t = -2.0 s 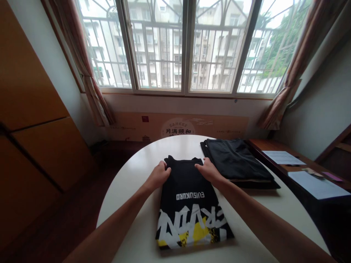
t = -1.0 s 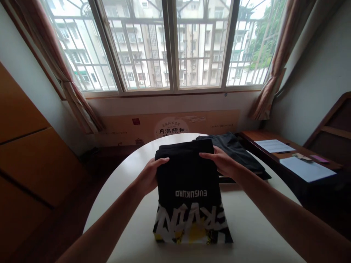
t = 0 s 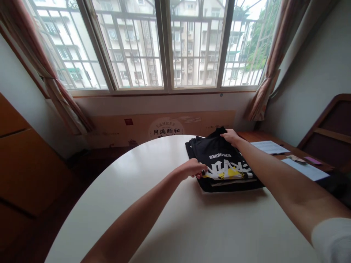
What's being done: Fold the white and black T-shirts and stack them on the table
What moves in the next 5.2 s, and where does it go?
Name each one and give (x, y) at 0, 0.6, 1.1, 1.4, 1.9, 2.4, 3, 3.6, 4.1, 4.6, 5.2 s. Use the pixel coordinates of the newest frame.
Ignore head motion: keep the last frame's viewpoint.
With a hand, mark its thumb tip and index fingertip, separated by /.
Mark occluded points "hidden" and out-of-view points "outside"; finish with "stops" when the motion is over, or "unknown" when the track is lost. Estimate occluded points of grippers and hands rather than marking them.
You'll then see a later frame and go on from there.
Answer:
right hand: (219, 136)/(218, 135) (222, 148)/(228, 147) (207, 150)/(207, 144) (212, 147)/(211, 143) (170, 221)/(179, 229) (175, 226)/(184, 234) (186, 206)/(190, 215) (184, 220)/(178, 198) (181, 246)/(178, 199) (180, 251)/(176, 199) (181, 250)/(177, 199)

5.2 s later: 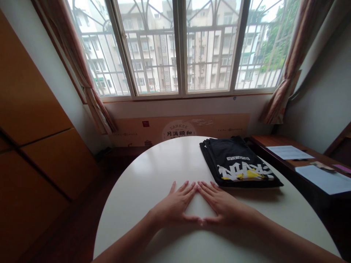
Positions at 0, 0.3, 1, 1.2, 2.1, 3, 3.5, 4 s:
black T-shirt with white and yellow print: (239, 161) (239, 161) (239, 161) (239, 161) (239, 161) (239, 159) (230, 167) (205, 197)

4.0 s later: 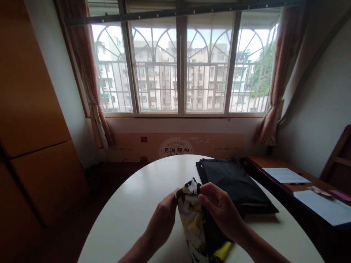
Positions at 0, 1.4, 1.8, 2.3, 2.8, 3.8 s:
black T-shirt with white and yellow print: (200, 223) (176, 239) (188, 213) (196, 221) (181, 199) hidden
left hand: (180, 196)/(186, 201) (168, 191)/(169, 199) (169, 188)/(164, 198) (184, 220)/(190, 216) (141, 177)/(135, 176) unknown

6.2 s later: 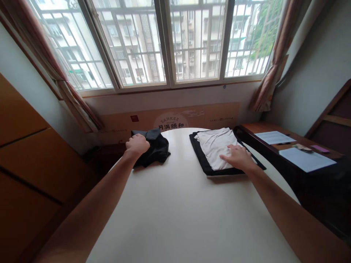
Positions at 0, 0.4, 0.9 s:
white T-shirt: (219, 148) (219, 147) (205, 166)
left hand: (147, 144)/(142, 140) (175, 166)/(176, 164) (200, 178)/(197, 171)
right hand: (221, 154)/(228, 148) (222, 146)/(221, 149) (229, 188)/(232, 182)

